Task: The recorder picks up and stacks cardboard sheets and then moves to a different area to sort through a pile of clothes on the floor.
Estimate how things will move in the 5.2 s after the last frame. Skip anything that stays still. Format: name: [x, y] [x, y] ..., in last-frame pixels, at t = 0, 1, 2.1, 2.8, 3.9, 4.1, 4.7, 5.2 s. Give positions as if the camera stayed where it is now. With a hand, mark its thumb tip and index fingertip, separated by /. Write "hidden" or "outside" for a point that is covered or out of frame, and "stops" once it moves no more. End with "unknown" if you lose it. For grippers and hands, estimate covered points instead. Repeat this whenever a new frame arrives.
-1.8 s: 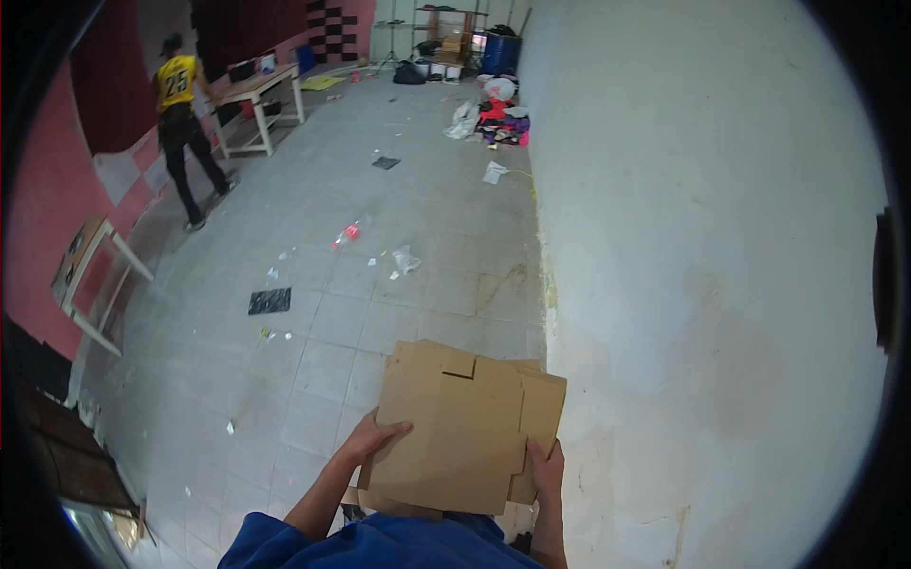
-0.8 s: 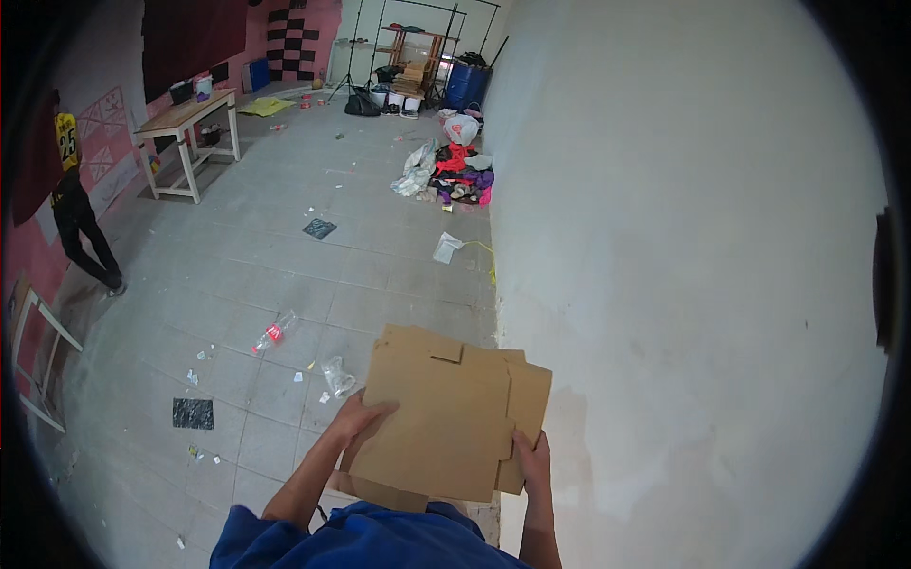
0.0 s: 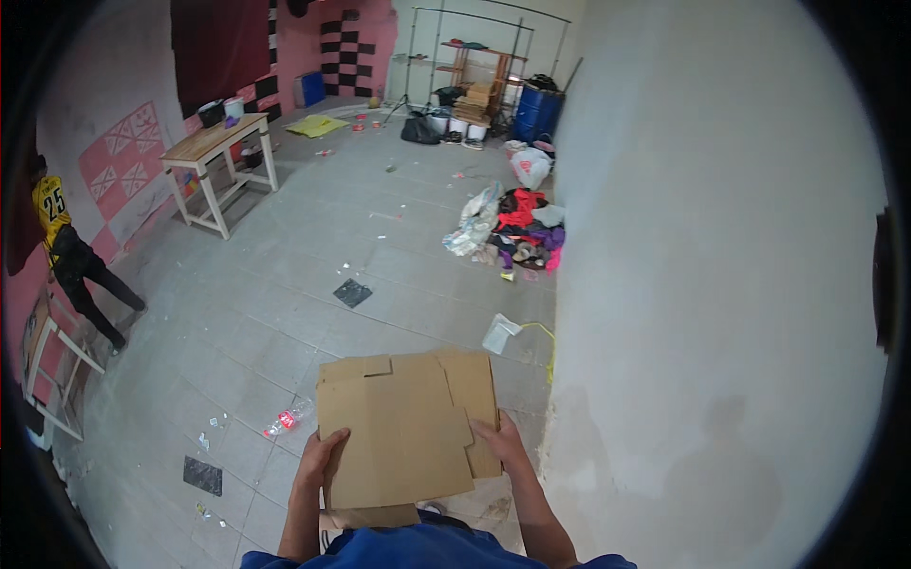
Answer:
stack of flattened cardboard sheets: [406, 431] [436, 240] [453, 157] [432, 128] [451, 109] [457, 107] [471, 108] [472, 114]
left hand: [348, 432]/[348, 426] [403, 209]/[398, 215] [430, 129]/[429, 134] [413, 106]/[413, 111] [436, 93]/[435, 96] [445, 90]/[444, 94] [460, 92]/[457, 96] [450, 98]/[446, 102]
right hand: [476, 424]/[483, 412] [481, 219]/[484, 219] [473, 144]/[480, 146] [452, 114]/[456, 115] [465, 98]/[469, 100] [471, 96]/[475, 99] [486, 99]/[488, 101] [476, 105]/[477, 106]

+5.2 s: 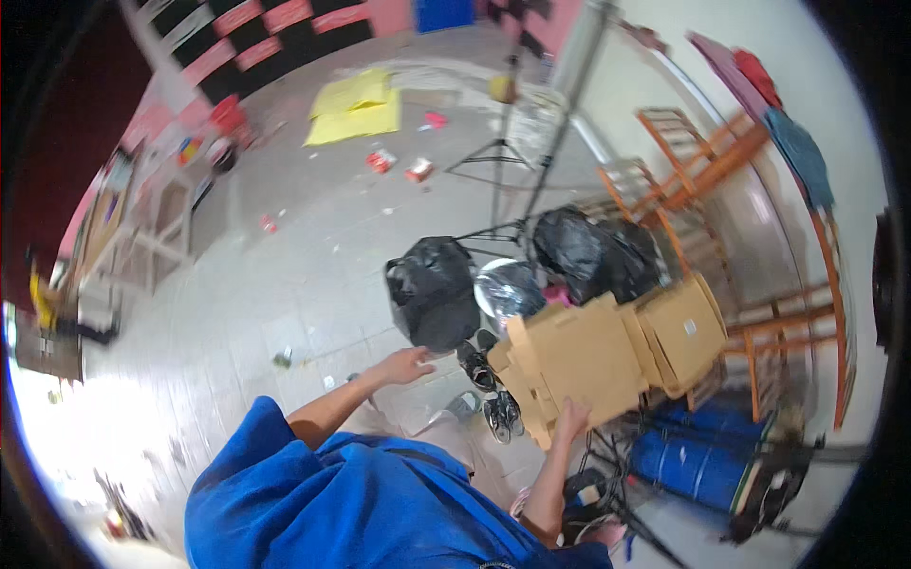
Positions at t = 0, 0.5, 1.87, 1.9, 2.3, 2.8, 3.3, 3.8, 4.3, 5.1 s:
white woven sack with blue stripes: [263, 543] [263, 543] [263, 543] [263, 543] [263, 543] [263, 543] [288, 537] [266, 546] [236, 559] outside
left hand: [436, 370]/[431, 357] [308, 399]/[308, 396] [225, 497]/[231, 505] [222, 496]/[228, 503] [257, 517]/[270, 521] [265, 509]/[276, 506] [245, 501]/[248, 497] [232, 522]/[246, 525] [237, 547]/[242, 549] outside
right hand: [568, 398]/[580, 395] [396, 340]/[402, 328] [196, 414]/[193, 408] [195, 415]/[193, 409] [191, 456]/[191, 454] [206, 477]/[206, 475] [259, 512]/[259, 523] [252, 528]/[256, 532] [216, 539]/[223, 541] [218, 566]/[223, 566]

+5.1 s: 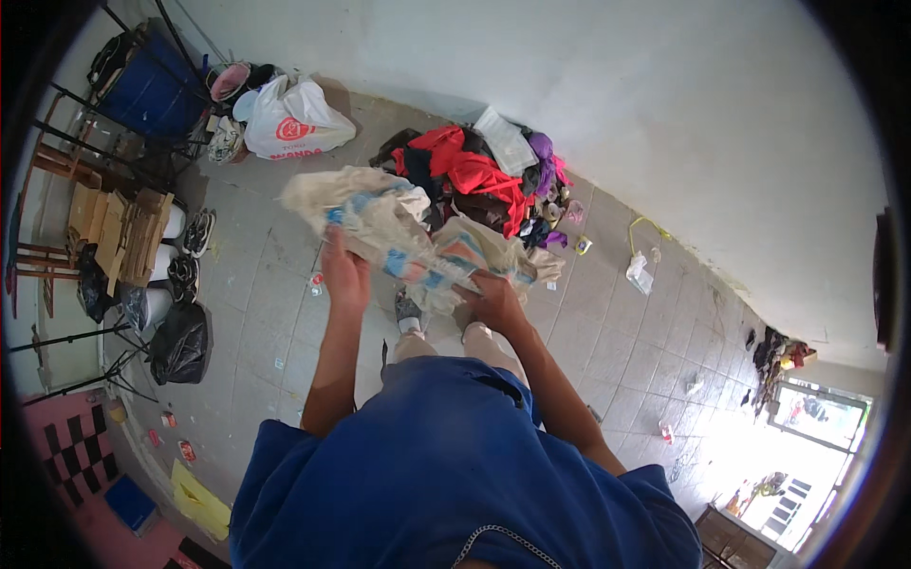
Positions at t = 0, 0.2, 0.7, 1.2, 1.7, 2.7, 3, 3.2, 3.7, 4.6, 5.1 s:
white woven sack with blue stripes: [406, 239] [397, 264] [434, 240] [444, 255] [419, 296] [406, 269] [367, 257] [385, 278] [404, 288] [447, 346] [413, 279]
left hand: [337, 225]/[351, 213] [336, 237]/[353, 226] [328, 203]/[328, 193] [351, 259]/[358, 275] [379, 317]/[376, 294] [371, 258]/[386, 255] [290, 252]/[282, 236] [263, 282]/[250, 265] [385, 334]/[388, 306] [428, 341]/[431, 331] [427, 280]/[395, 273]
right hand: [454, 294]/[459, 287] [427, 311]/[428, 304] [484, 242]/[483, 245] [561, 230]/[545, 229] [440, 336]/[449, 294] [426, 311]/[465, 274] [490, 269]/[492, 267] [521, 269]/[510, 256] [438, 294]/[423, 280] [482, 327]/[475, 321] [466, 242]/[456, 245]

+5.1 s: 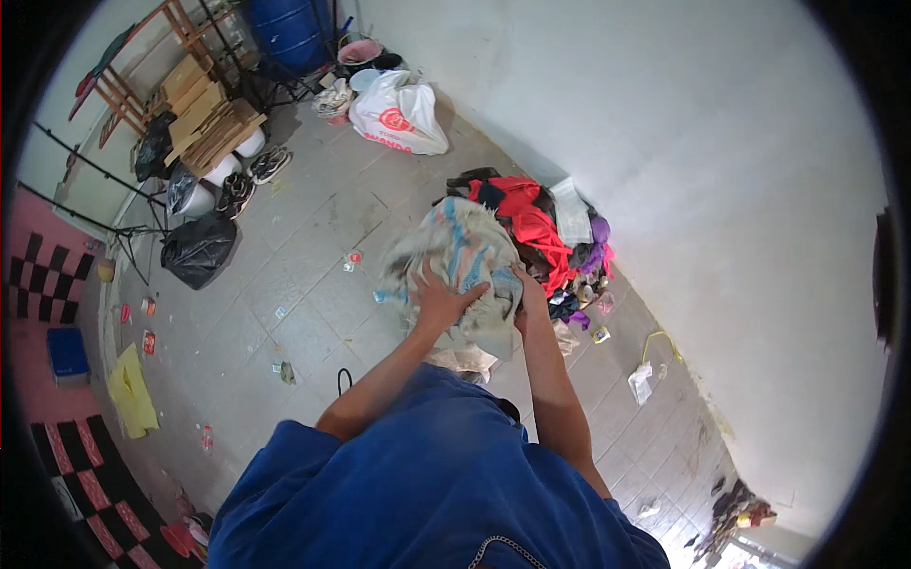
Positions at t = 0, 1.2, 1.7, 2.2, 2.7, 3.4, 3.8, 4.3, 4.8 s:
white woven sack with blue stripes: [455, 277] [436, 292] [383, 213] [413, 197] [426, 230] [430, 235] [415, 238] [429, 229] [435, 228]
roll of brown tape: [587, 294] [587, 294] [587, 294] [587, 294] [588, 291] [585, 291] [616, 355] [569, 511] [569, 511]
small dark scrap: hidden hidden hidden hidden hidden hidden [554, 306] [550, 304] [562, 427]
left hand: [471, 277]/[446, 260] [415, 253]/[416, 264] [320, 149]/[337, 154] [377, 168]/[378, 161] [398, 215]/[392, 210] [411, 216]/[398, 218] [393, 212]/[382, 216] [418, 202]/[405, 204] [425, 204]/[413, 199]
right hand: [515, 266]/[504, 266] [490, 298]/[530, 269] [404, 285]/[413, 264] [535, 312]/[535, 319] [570, 302]/[581, 299] [572, 306]/[573, 302] [591, 351]/[599, 352] [559, 304]/[559, 305] [556, 332]/[570, 337]

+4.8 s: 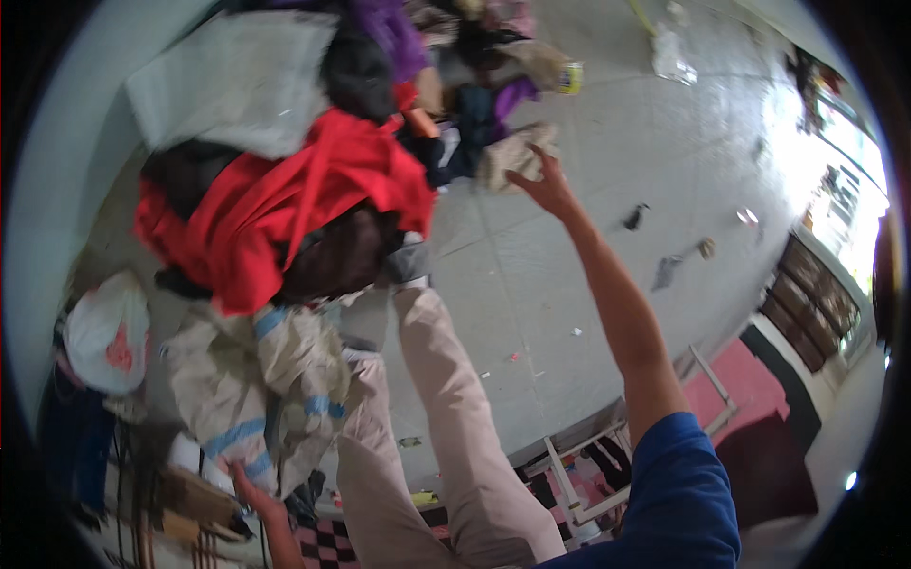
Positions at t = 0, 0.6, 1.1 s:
white woven sack with blue stripes: [256, 391] [250, 398] [218, 429]
red garment: [292, 206] [274, 194] [235, 418]
left hand: [238, 467]/[231, 456] [238, 492]/[236, 473] [251, 475]/[252, 444]
right hand: [510, 183]/[534, 146] [362, 167]/[365, 131] [324, 437]/[287, 411]

